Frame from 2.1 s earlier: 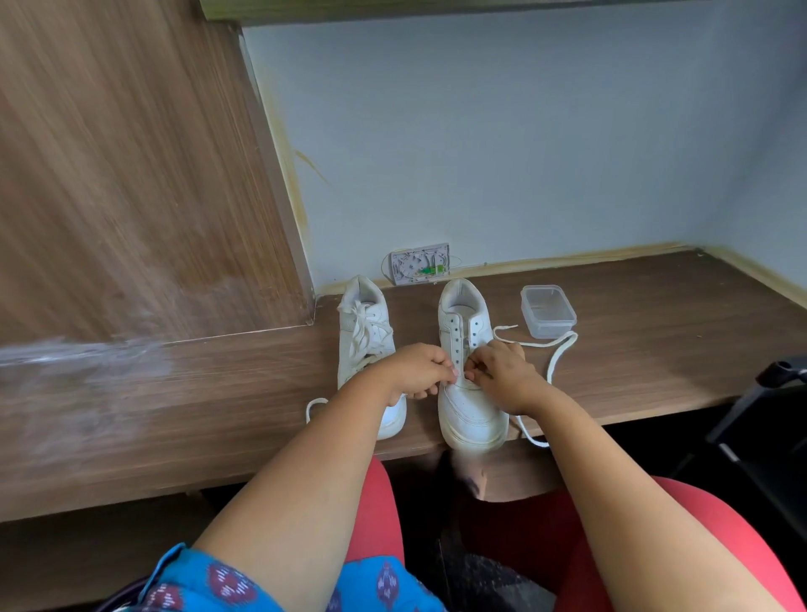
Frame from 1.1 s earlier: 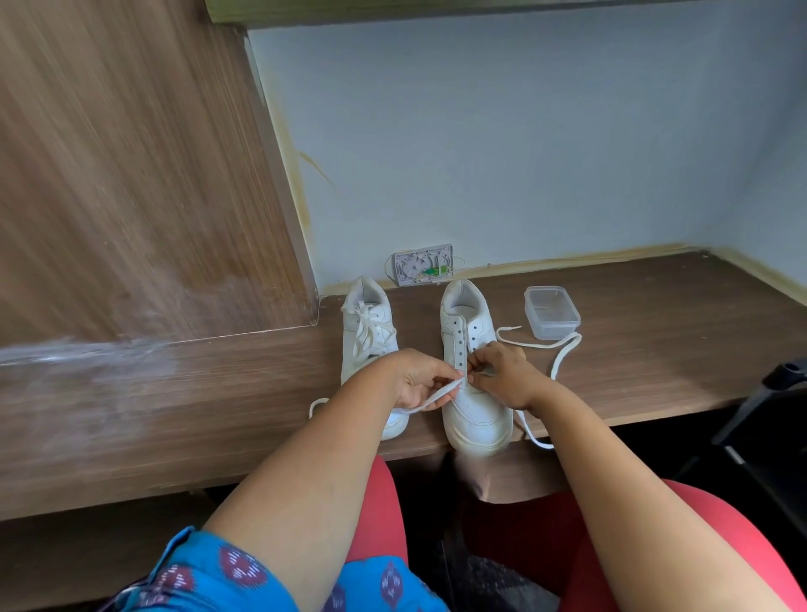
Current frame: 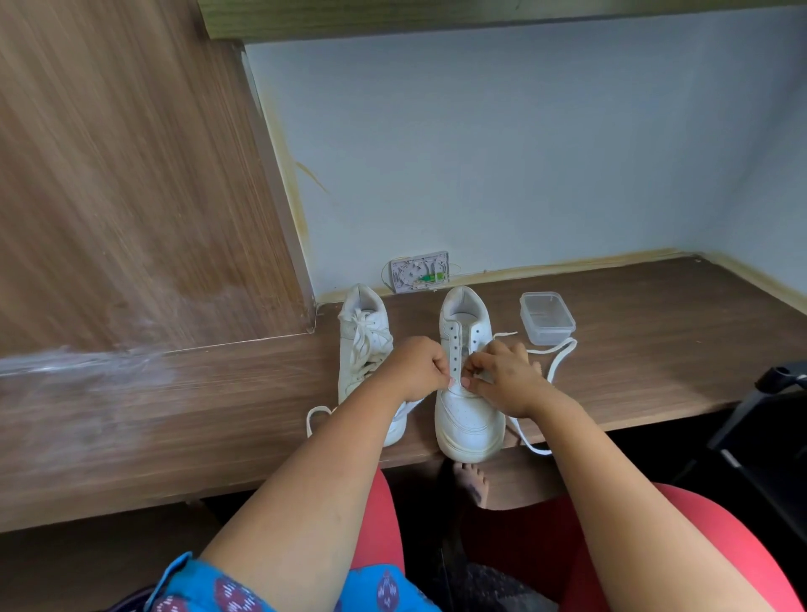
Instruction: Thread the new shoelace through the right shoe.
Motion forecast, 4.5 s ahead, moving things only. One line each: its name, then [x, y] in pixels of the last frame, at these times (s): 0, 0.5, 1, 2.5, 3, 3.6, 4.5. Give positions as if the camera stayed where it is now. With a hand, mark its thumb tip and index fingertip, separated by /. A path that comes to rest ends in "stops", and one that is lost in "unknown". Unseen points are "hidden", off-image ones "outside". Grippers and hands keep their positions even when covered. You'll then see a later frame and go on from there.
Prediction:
long white shoelace: [459, 387] [462, 376] [466, 328] [447, 349] [481, 370] [461, 371] [471, 361]
left hand: [450, 379]/[444, 378] [449, 367]/[447, 386] [437, 297]/[441, 315] [440, 316]/[433, 333] [363, 270]/[369, 274] [375, 260]/[397, 269] [438, 348]/[447, 366]
right hand: [460, 375]/[463, 373] [487, 359]/[474, 338] [484, 345]/[484, 337] [449, 342]/[452, 362] [411, 367]/[415, 389] [375, 392]/[357, 395] [480, 330]/[477, 336]

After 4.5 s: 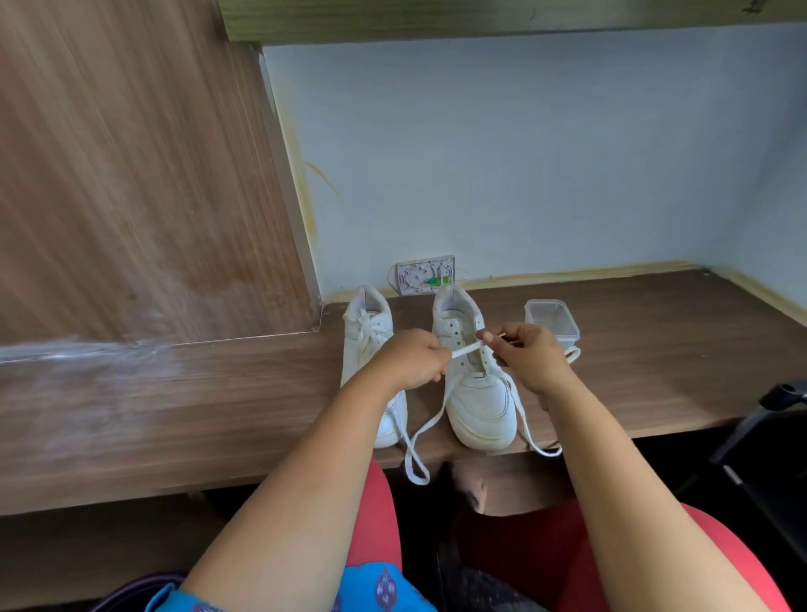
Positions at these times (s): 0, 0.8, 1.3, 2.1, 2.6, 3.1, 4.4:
long white shoelace: [473, 366] [485, 374] [503, 380] [504, 381] [498, 377] [494, 375] [499, 382]
left hand: [441, 352]/[449, 370] [460, 348]/[458, 357] [457, 359]/[465, 354] [468, 360]/[465, 361] [467, 356]/[470, 359] stops
right hand: [483, 336]/[480, 341] [478, 359]/[483, 343] [491, 354]/[489, 352] [491, 355]/[490, 352] [490, 369]/[493, 365] [485, 340]/[490, 352] [494, 352]/[485, 350]

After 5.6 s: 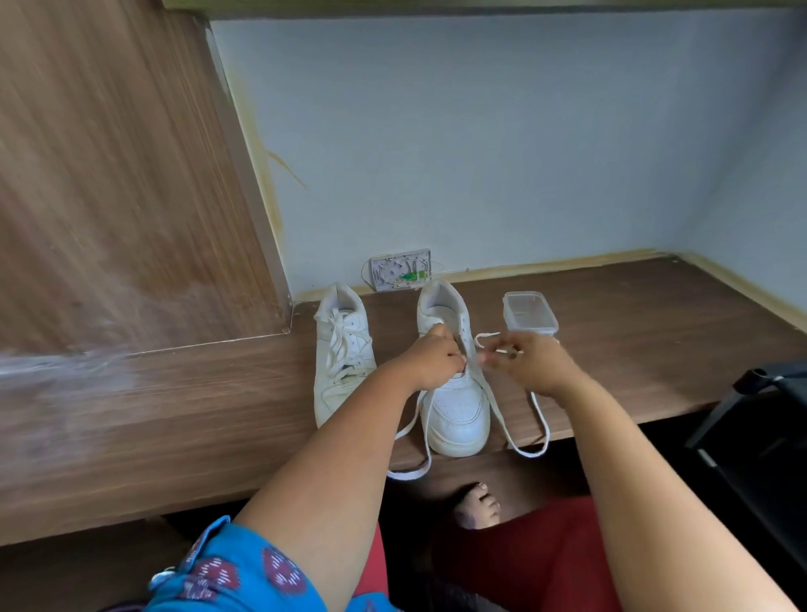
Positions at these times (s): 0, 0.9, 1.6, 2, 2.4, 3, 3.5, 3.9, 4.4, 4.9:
long white shoelace: [482, 380] [488, 372] [485, 360] [488, 360] [487, 358] [500, 391] [509, 390] [510, 371] [503, 381] [500, 383]
left hand: [463, 356]/[458, 365] [465, 352]/[466, 358] [461, 351]/[465, 355] [465, 354]/[463, 360] [455, 349]/[451, 356] [470, 363]/[457, 354] [490, 296]/[497, 359] [453, 295]/[455, 322] [442, 279]/[442, 293] [483, 314]/[484, 337]
right hand: [477, 357]/[490, 358] [478, 356]/[487, 361] [494, 331]/[497, 342] [487, 327]/[501, 336] [498, 349]/[509, 358] [491, 394]/[505, 395] [487, 335]/[496, 363] [592, 273]/[594, 297] [515, 310]/[520, 332] [480, 318]/[482, 342]

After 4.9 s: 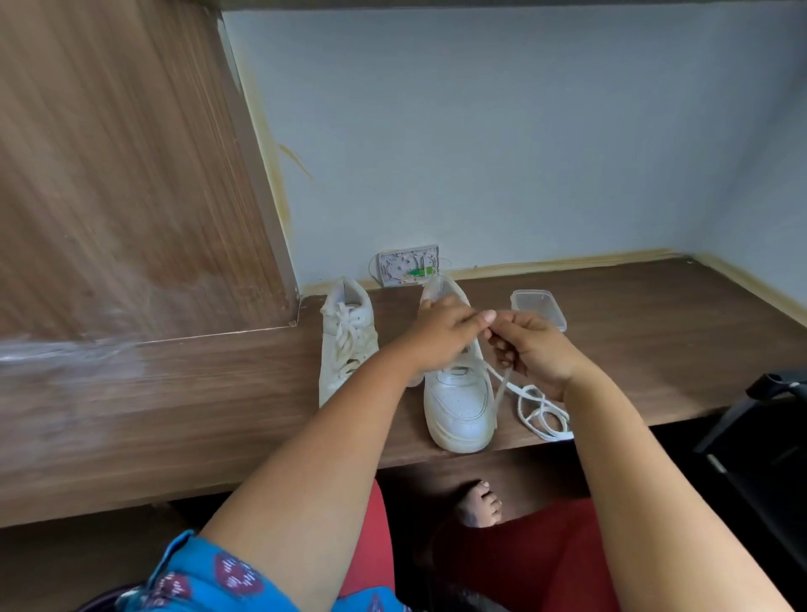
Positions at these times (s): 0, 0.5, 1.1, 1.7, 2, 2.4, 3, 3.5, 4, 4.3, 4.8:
long white shoelace: [503, 381] [485, 368] [500, 339] [458, 365] [460, 359] [449, 359] [437, 359] [452, 355] [418, 357] [443, 361] [427, 362]
left hand: [488, 311]/[489, 335] [428, 322]/[397, 328] [514, 259]/[531, 280] [452, 341]/[431, 349] [436, 344]/[431, 354] [447, 343]/[434, 352] [397, 350]/[397, 352] [445, 354]/[425, 368] [359, 332]/[347, 346] [435, 356]/[425, 365] [419, 341]/[393, 347]
right hand: [485, 316]/[486, 339] [532, 290]/[524, 276] [571, 269]/[563, 264] [453, 364]/[453, 361] [453, 358]/[452, 355] [454, 360]/[446, 359] [449, 363]/[445, 343] [443, 357]/[450, 360] stops

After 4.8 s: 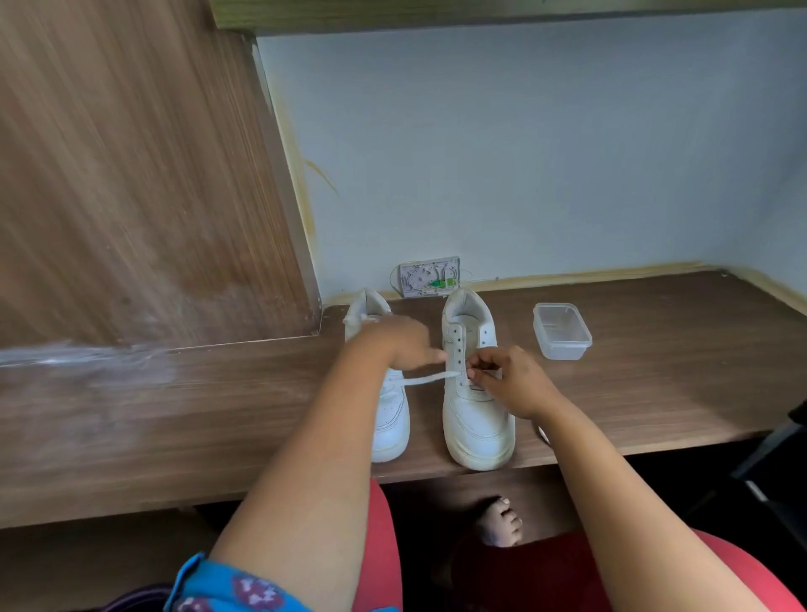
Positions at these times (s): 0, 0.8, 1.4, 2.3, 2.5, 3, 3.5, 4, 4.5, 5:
long white shoelace: [449, 375] [464, 374] [462, 374] [468, 372] [468, 374] [491, 379] [495, 298] [482, 371] [449, 363] [443, 374]
left hand: [441, 354]/[415, 359] [378, 351]/[360, 359] [425, 347]/[420, 356] [417, 359]/[413, 363] [412, 365]/[407, 368] [534, 306]/[532, 338] [468, 253]/[474, 258] [498, 313]/[497, 341] [387, 336]/[373, 338] [481, 341]/[468, 351]
right hand: [469, 372]/[468, 376] [498, 377]/[502, 379] [494, 381]/[500, 381] [508, 367]/[522, 375] [510, 368]/[524, 378] [507, 329]/[506, 349] [523, 302]/[527, 326] [500, 319]/[499, 345] [499, 339]/[490, 346] [478, 345]/[492, 335]

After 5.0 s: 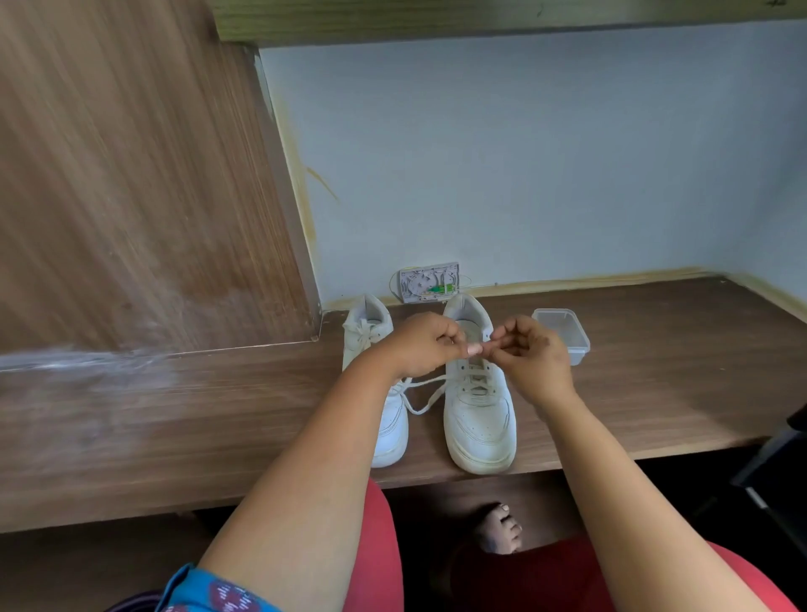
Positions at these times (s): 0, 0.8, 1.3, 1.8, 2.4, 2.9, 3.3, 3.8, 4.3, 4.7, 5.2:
long white shoelace: [441, 379] [440, 386] [446, 384] [451, 384] [456, 383] [455, 395] [479, 375] [481, 370] [460, 387] [503, 363] [481, 362]
left hand: [479, 346]/[466, 356] [444, 361]/[434, 371] [449, 363]/[449, 365] [451, 365]/[455, 364] [462, 363]/[454, 364] [476, 340]/[472, 321] [468, 343]/[470, 339] [461, 336]/[467, 337] [477, 346]/[461, 333] [474, 352]/[470, 337] [468, 354]/[471, 341]
right hand: [476, 350]/[490, 341] [471, 364]/[474, 347] [470, 365]/[476, 351] [470, 364]/[477, 351] [476, 368]/[476, 344] [486, 367]/[492, 344] [564, 349]/[568, 331] [574, 318]/[554, 317] [467, 375]/[481, 381] [596, 309]/[595, 316] [502, 342]/[496, 353]

